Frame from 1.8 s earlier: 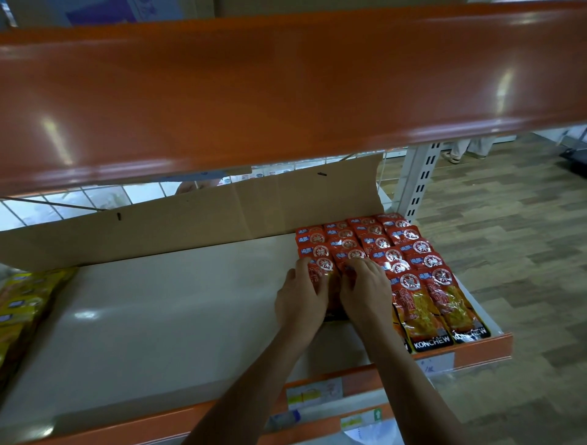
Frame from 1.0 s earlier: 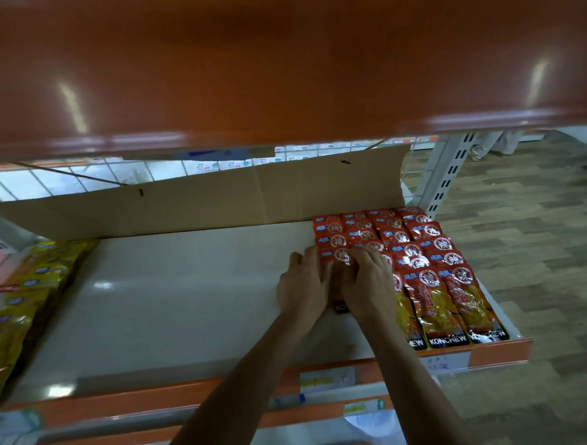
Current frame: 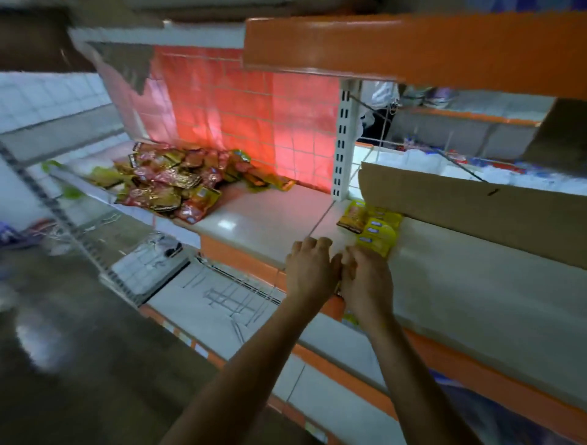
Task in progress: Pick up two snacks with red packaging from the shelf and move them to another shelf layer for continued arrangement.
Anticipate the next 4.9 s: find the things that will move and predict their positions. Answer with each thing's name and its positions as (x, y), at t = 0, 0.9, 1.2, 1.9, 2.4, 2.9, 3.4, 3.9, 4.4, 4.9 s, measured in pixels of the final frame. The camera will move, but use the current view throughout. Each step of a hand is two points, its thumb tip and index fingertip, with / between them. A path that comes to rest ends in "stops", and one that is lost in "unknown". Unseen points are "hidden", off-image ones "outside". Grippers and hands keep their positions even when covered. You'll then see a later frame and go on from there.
red snack packet: hidden (170, 173) (168, 170) (177, 163) (215, 197) (289, 231) (452, 266) outside outside outside
red snack packet: hidden (203, 198) (196, 200) (213, 172) (238, 198) (314, 233) (475, 275) outside outside outside
left hand: (337, 252)/(328, 241) (187, 192)/(180, 188) (179, 173)/(151, 176) (187, 173)/(180, 175) (225, 195)/(225, 197) (298, 224)/(289, 228) (444, 246)/(445, 257) outside outside outside
right hand: (347, 264)/(348, 253) (201, 201)/(225, 192) (193, 195)/(214, 189) (218, 181)/(216, 169) (241, 215)/(240, 196) (322, 234)/(330, 219) (505, 259)/(507, 257) outside outside outside

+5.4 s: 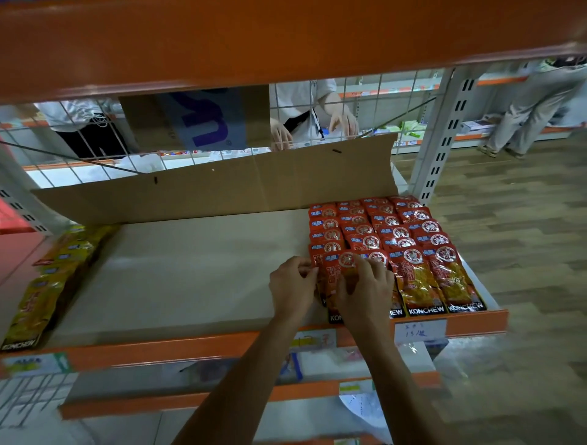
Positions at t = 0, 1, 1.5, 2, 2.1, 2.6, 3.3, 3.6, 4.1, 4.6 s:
red snack packet: (340, 282) (333, 280) (323, 290) stops
left hand: (316, 264)/(311, 261) (309, 266)/(308, 262) (183, 279)/(184, 268) outside outside outside outside outside outside outside
right hand: (341, 277)/(354, 253) (332, 273)/(342, 257) (198, 291)/(199, 269) outside outside outside outside outside outside outside

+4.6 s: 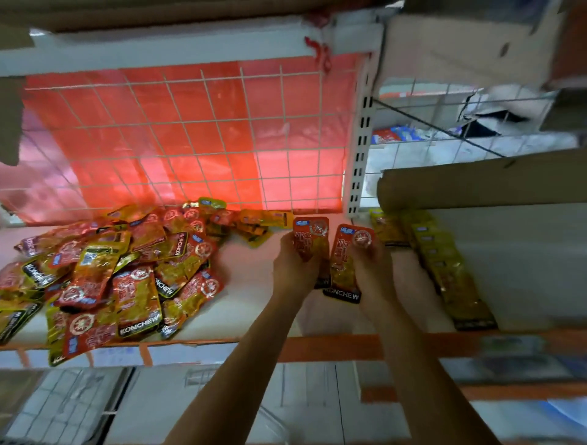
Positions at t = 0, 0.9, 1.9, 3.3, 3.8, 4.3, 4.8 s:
red snack packet: (312, 245) (548, 255) outside outside outside outside outside
red snack packet: (348, 262) outside outside outside outside outside outside
left hand: (321, 247)/(302, 235) (555, 257)/(540, 233) outside outside outside outside outside
right hand: (348, 238)/(350, 234) outside outside outside outside outside outside

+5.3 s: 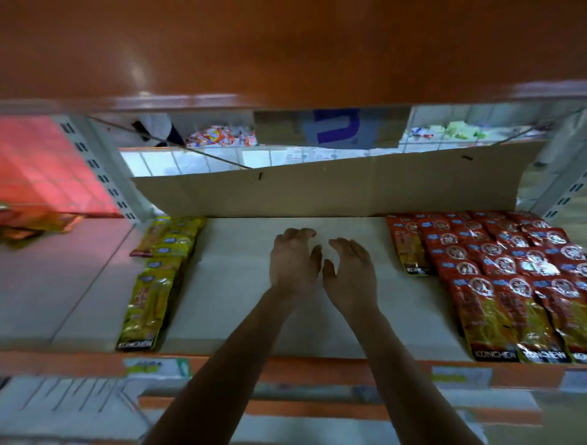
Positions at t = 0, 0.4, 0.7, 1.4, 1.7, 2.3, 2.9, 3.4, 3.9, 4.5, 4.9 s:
red snack packet: hidden hidden outside outside outside outside outside (45, 267) (163, 303) (300, 338) (358, 286)
red snack packet: hidden outside outside outside outside outside outside (16, 300) (129, 349) (296, 402) (369, 331)
left hand: (316, 243)/(311, 229) (163, 275)/(162, 257) (50, 300)/(51, 282) outside outside outside outside (25, 277)/(36, 271) (146, 319)/(151, 302) (300, 355)/(292, 335) (357, 303)/(348, 291)
right hand: (329, 258)/(332, 236) (180, 287)/(182, 269) (64, 319)/(74, 294) outside outside outside outside (51, 278)/(79, 270) (149, 337)/(177, 320) (317, 383)/(333, 375) (377, 321)/(397, 311)

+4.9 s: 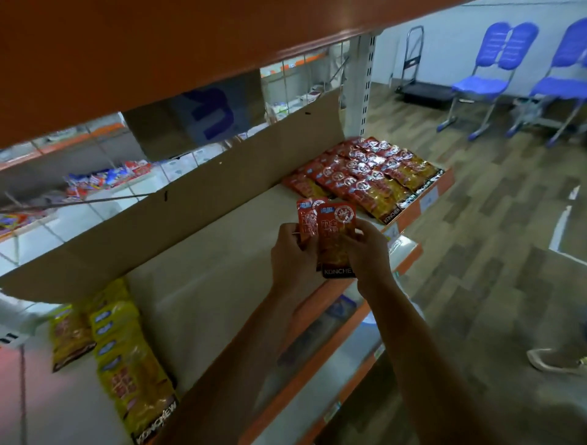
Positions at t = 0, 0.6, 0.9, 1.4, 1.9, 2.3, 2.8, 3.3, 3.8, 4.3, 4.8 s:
red snack packet: (308, 223) (314, 203) (319, 199) (319, 200) (317, 202) (309, 185) (309, 185) (309, 185) (309, 185) hidden hidden
red snack packet: (337, 239) (344, 191) (350, 177) (344, 175) (341, 182) (327, 187) (329, 204) stops
left hand: (316, 232)/(306, 229) (305, 196)/(300, 199) (309, 193)/(304, 196) (311, 197)/(303, 200) (312, 194)/(298, 201) (323, 181)/(309, 177) (321, 199)/(305, 195) (321, 197)/(304, 198) (270, 231)/(259, 227) (98, 423)/(72, 411) outside
right hand: (335, 233)/(340, 220) (346, 185)/(345, 179) (353, 169)/(351, 161) (344, 167)/(345, 155) (341, 174)/(342, 160) (336, 174)/(332, 163) (342, 184)/(334, 175) (340, 183)/(333, 174) (286, 231)/(274, 216) (135, 413)/(118, 397) outside

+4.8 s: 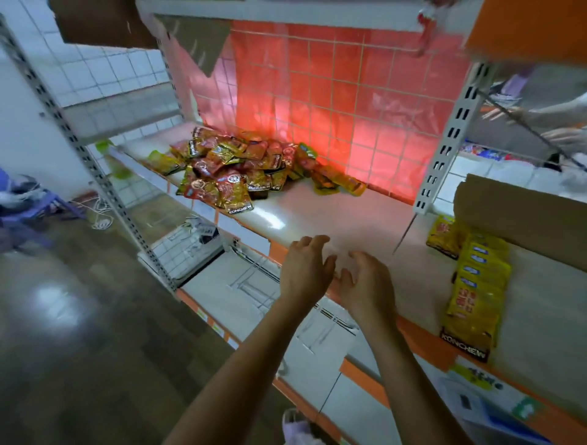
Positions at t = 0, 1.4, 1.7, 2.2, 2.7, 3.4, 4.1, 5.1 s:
red snack packet: hidden (261, 147) (274, 155) (319, 189) (424, 261) outside outside outside
red snack packet: hidden (292, 169) (296, 177) (347, 211) (458, 299) outside outside outside
left hand: (334, 252)/(328, 234) (266, 161)/(254, 152) (266, 171)/(260, 151) (323, 193)/(320, 202) (415, 275)/(427, 269) outside outside outside
right hand: (343, 266)/(349, 252) (284, 181)/(287, 178) (298, 189)/(303, 184) (341, 218)/(356, 209) (467, 299)/(473, 301) outside outside outside

